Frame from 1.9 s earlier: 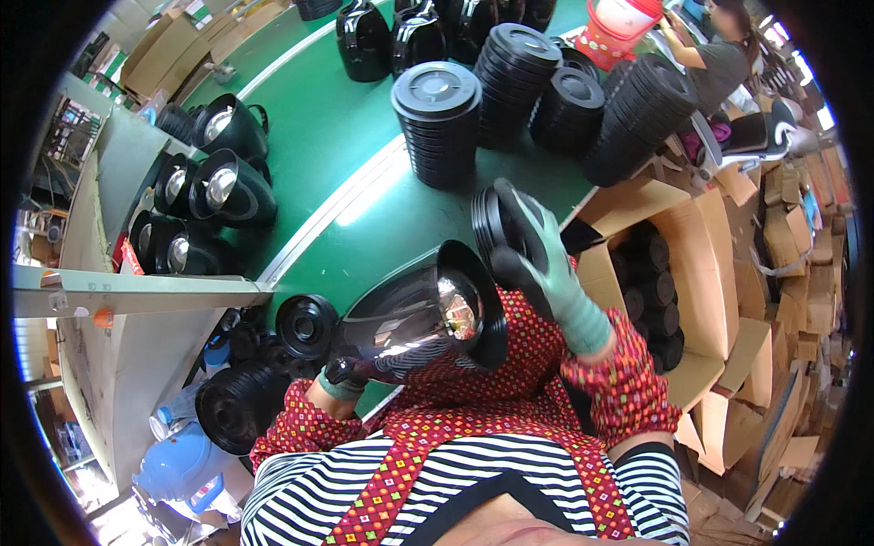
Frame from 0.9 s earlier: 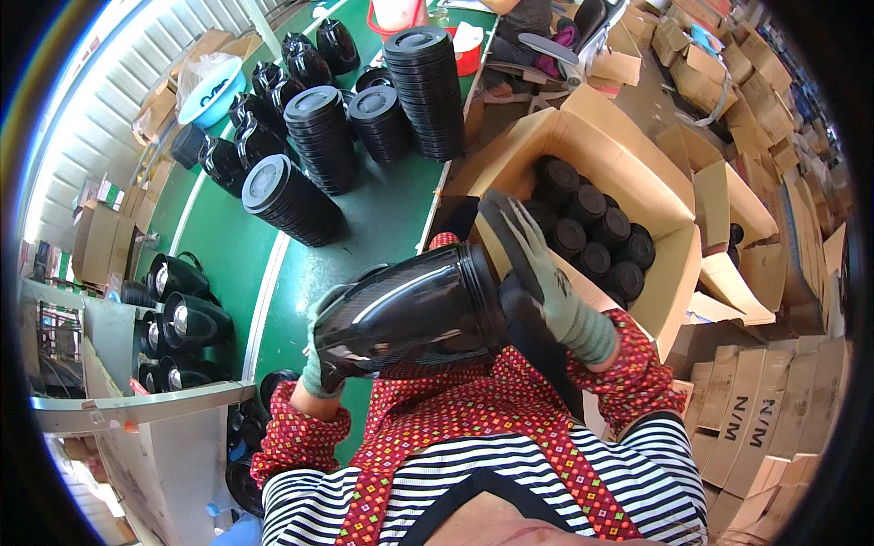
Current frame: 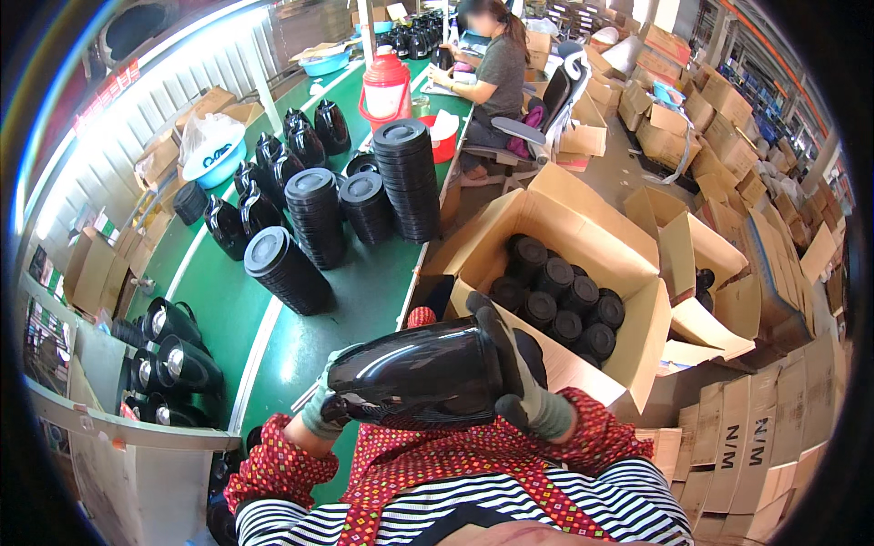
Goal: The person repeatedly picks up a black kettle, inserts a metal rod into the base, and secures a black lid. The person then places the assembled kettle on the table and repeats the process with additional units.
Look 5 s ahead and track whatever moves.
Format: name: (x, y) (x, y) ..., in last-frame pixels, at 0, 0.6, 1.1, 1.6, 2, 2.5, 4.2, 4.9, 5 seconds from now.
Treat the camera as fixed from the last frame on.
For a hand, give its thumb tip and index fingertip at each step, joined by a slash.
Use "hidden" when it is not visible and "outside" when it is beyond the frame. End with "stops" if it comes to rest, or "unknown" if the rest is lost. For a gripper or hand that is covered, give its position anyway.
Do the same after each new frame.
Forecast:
glossy black kettle: (414, 374) (402, 394) (438, 356) (470, 389) (472, 406) (462, 324) (463, 372) (457, 367) (457, 367)
round black base lid: (501, 363) (462, 384) (505, 334) (471, 339) (470, 365) (462, 312) (462, 355) (454, 346) (454, 346)
metal T-handle wrench: (303, 399) (303, 399) (303, 399) (303, 399) (344, 353) (437, 264) (456, 269) (452, 292) (451, 293)
left hand: (385, 383)/(392, 353) (408, 381)/(435, 358) (358, 347)/(393, 338) (334, 397)/(319, 358) (319, 397)/(316, 371) (418, 326)/(424, 284) (431, 280)/(444, 302) (439, 332)/(451, 313) (443, 329)/(451, 314)
right hand: (504, 382)/(480, 305) (470, 448)/(428, 366) (493, 310)/(478, 296) (462, 343)/(442, 344) (459, 352)/(450, 345) (447, 295)/(434, 273) (472, 348)/(465, 318) (480, 338)/(469, 307) (479, 336)/(468, 305)

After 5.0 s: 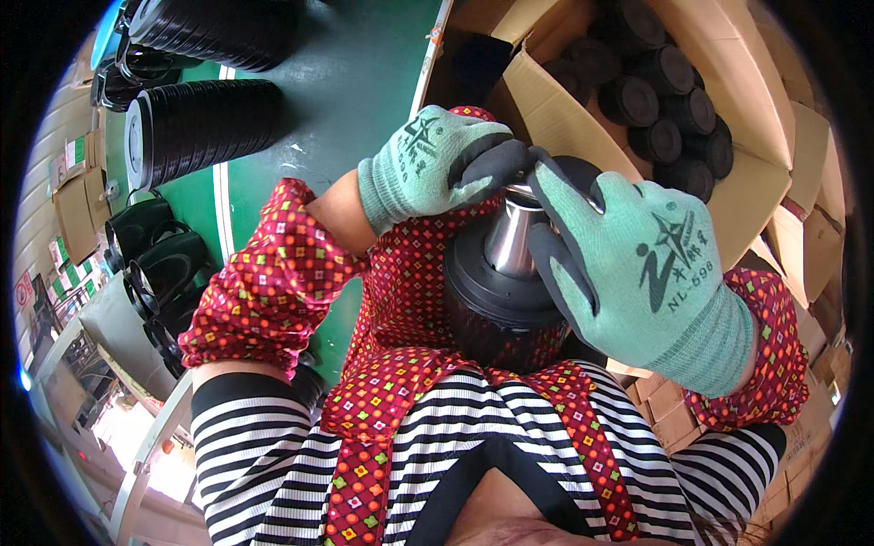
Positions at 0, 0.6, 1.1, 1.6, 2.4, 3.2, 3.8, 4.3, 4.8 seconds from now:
glossy black kettle: (505, 328) (507, 334) (420, 233) (206, 299) (138, 116) stops
round black base lid: (508, 276) (538, 246) (539, 112) (277, 256) hidden hidden hidden hidden hidden
metal T-handle wrench: (519, 212) (347, 157) (297, 208) stops
glossy black kettle: (139, 229) (139, 229) (139, 229) (139, 229) (139, 229) (76, 320) (277, 348) (286, 307) (277, 297)
round black base lid: (137, 142) (137, 142) (137, 142) (137, 142) (137, 142) (137, 142) (137, 142) (140, 151) (182, 264)
left hand: (488, 187)/(507, 149) (330, 187)/(324, 188) (394, 355)/(319, 279) (207, 349)/(211, 332) (153, 148)/(119, 174) (113, 296)/(83, 294) (250, 299)/(234, 249) (319, 317)/(282, 266) (280, 294)/(274, 235)
right hand: (561, 255)/(549, 171) (536, 317)/(542, 218) (589, 75)/(518, 62) (268, 178)/(276, 200) (365, 187)/(364, 171) (221, 237)/(190, 156) (312, 356)/(304, 245) (175, 191)/(140, 137) (217, 285)/(153, 208)

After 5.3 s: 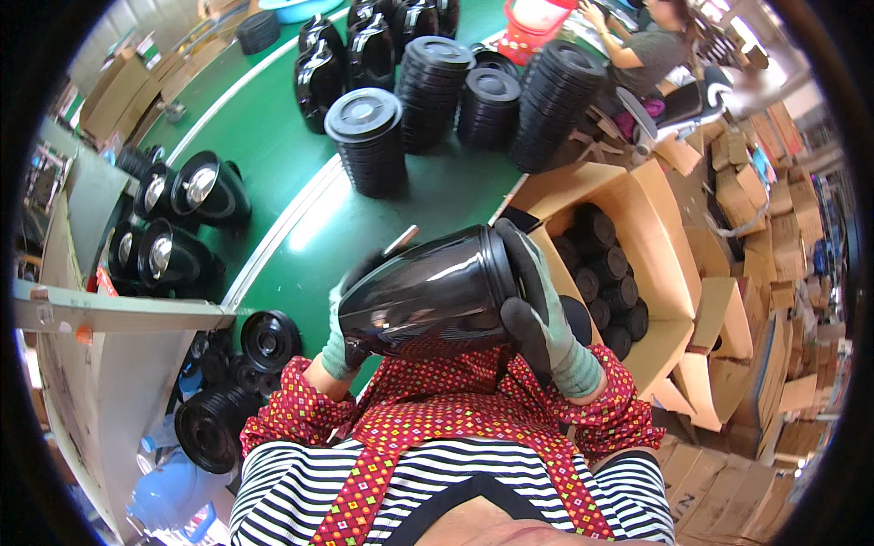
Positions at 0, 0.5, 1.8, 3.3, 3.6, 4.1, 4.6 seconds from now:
metal T-handle wrench: (400, 242) (400, 242) hidden (351, 258) (417, 257) (544, 330) (536, 309)
glossy black kettle: (423, 298) (481, 329) (528, 345) (516, 373) (527, 363) (563, 345) hidden
round black base lid: (505, 280) (588, 354) (580, 362) (532, 328) (538, 326) (569, 325) (538, 302)
left hand: (411, 303)/(386, 252) (428, 330)/(427, 260) (479, 307)/(494, 265) (342, 293)/(344, 253) (410, 280)/(406, 246) (593, 321)/(604, 270) (596, 391)/(598, 367)
right hand: (507, 308)/(505, 230) (544, 404)/(560, 299) (593, 334)/(574, 305) (531, 314)/(539, 318) (540, 343)/(538, 334) (543, 281)/(540, 261) (532, 304)/(528, 281)

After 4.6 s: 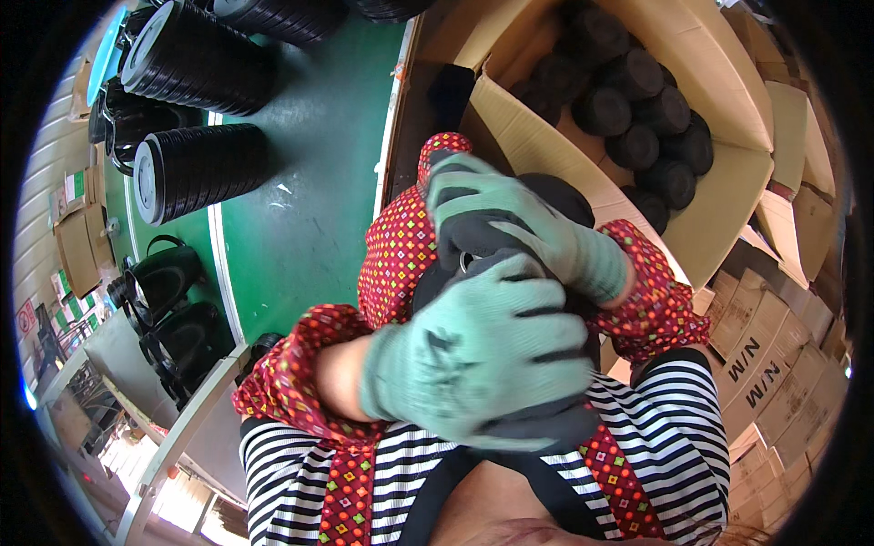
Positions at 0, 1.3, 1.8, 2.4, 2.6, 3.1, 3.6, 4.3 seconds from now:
metal T-handle wrench: (468, 262) (488, 263) (522, 247) (479, 287) (471, 259) (472, 255) (329, 206) (252, 302)
glossy black kettle: hidden (484, 363) (484, 363) hidden hidden hidden (494, 330) (343, 280)
round black base lid: (440, 283) (429, 274) (429, 274) (429, 274) (429, 274) (429, 274) (484, 301) (314, 221)
left hand: (549, 431)/(565, 382) (449, 231)/(474, 159) (471, 320)/(498, 290) (609, 333)/(623, 288) (604, 363)/(636, 313) (593, 412)/(604, 378) (340, 186)/(332, 157) (369, 371)/(317, 320)
right hand: (464, 249)/(434, 227) (551, 278)/(521, 216) (421, 221)/(384, 225) (417, 288)/(396, 291) (437, 273)/(400, 247) (475, 247)/(453, 210) (544, 302)/(512, 224) (429, 99)/(358, 121)

